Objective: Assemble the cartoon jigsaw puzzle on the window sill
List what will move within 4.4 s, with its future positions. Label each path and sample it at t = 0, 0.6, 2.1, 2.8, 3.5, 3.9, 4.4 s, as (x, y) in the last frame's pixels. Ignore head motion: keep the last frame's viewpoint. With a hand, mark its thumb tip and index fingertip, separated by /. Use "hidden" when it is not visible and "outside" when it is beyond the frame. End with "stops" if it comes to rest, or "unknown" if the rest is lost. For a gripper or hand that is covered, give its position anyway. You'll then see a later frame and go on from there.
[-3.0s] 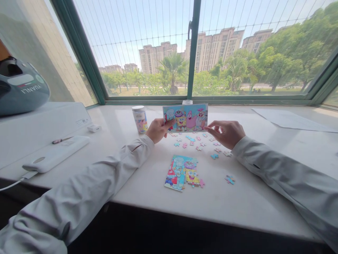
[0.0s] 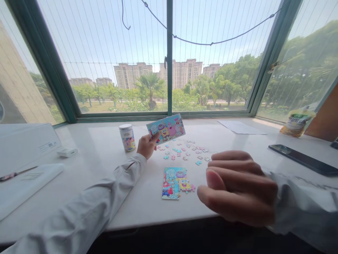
cartoon puzzle reference card: (166, 129) (166, 130) (172, 135) (176, 137) stops
left hand: (160, 135)/(157, 145) (159, 135)/(156, 145) (166, 136)/(158, 149) (167, 139)/(160, 152) (168, 138)/(165, 142) (167, 138)/(162, 144) (166, 138)/(160, 146)
right hand: (200, 171)/(199, 180) (201, 133)/(205, 140) (192, 138)/(190, 131) (185, 143)/(185, 144) (186, 142)/(187, 145) (186, 142)/(184, 143) (184, 143)/(183, 142)

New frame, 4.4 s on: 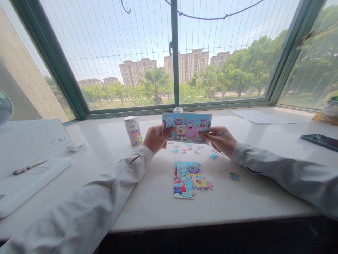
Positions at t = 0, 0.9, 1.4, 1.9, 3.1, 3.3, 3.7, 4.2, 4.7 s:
right hand: (197, 135)/(195, 134) (198, 133)/(197, 135) (199, 132)/(199, 135) (201, 132)/(199, 134) (204, 126)/(206, 128) stops

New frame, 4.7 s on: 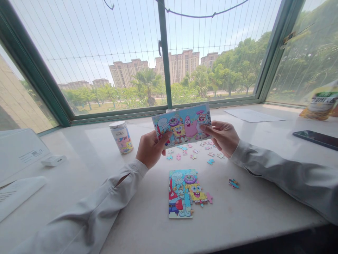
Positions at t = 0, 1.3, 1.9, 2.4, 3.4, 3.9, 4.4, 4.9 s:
cartoon puzzle reference card: (182, 126) (181, 127) (181, 128) (181, 127) (171, 126) stops
left hand: (171, 135)/(166, 144) (172, 134)/(168, 138) (172, 134)/(168, 139) (172, 134)/(169, 138) (163, 131)/(161, 137) (165, 131)/(162, 137) (164, 132)/(162, 136) (163, 132)/(160, 138)
right hand: (199, 128)/(203, 131) (199, 129)/(204, 134) (199, 128)/(205, 133) (199, 128)/(206, 134) (205, 131)/(211, 135) (208, 139)/(208, 139) (206, 143)/(208, 142) (206, 144)/(208, 142)

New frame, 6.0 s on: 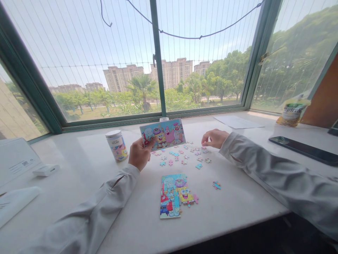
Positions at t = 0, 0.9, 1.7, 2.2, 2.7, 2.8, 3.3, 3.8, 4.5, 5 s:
cartoon puzzle reference card: (163, 135) (159, 132) (149, 127) (146, 126) (151, 130) (151, 130) (151, 133) (151, 133) (154, 134) (156, 134)
left hand: (157, 141)/(153, 146) (149, 135)/(148, 144) (138, 133)/(140, 136) (135, 132)/(136, 133) (140, 133)/(141, 136) (140, 133)/(141, 137) (138, 136)/(138, 141) (138, 135)/(138, 138) (140, 135)/(142, 138) (141, 136)/(143, 137)
right hand: (203, 146)/(203, 145) (201, 139)/(203, 140) (202, 133)/(203, 135) (201, 135)/(202, 137) (200, 135)/(200, 137) (199, 135)/(199, 137) (197, 137)/(197, 139) (196, 138)/(196, 140) stops

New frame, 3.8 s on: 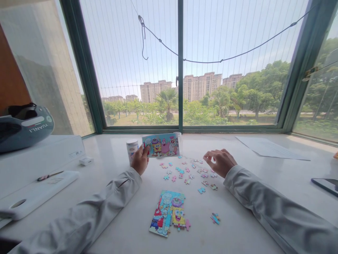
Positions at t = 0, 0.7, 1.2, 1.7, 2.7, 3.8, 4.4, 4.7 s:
cartoon puzzle reference card: (161, 145) (164, 147) (165, 148) (165, 148) (165, 148) (167, 150) stops
left hand: (149, 146)/(150, 148) (151, 147)/(153, 149) (152, 147)/(154, 148) (152, 147)/(154, 148) (152, 147)/(154, 148) (154, 150)/(155, 150) stops

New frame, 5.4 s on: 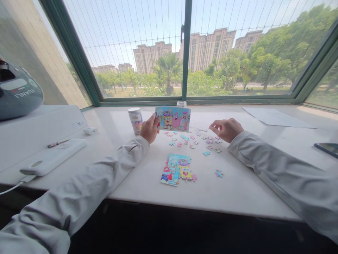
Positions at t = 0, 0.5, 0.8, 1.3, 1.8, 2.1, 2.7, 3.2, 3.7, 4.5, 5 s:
small jigsaw piece: (218, 150) (218, 150) (219, 151) (218, 151) (218, 152) (216, 155) (192, 168) (180, 173) (179, 183) (186, 181) (184, 178)
right hand: (211, 128)/(211, 129) (219, 146)/(216, 142) (219, 152)/(216, 148) (218, 152)/(217, 146) (219, 155)/(220, 151) (216, 155)/(219, 154) (192, 169)/(197, 167) (180, 176)/(181, 167) (180, 184)/(183, 180) (184, 177)/(182, 179) (184, 174)/(182, 175)

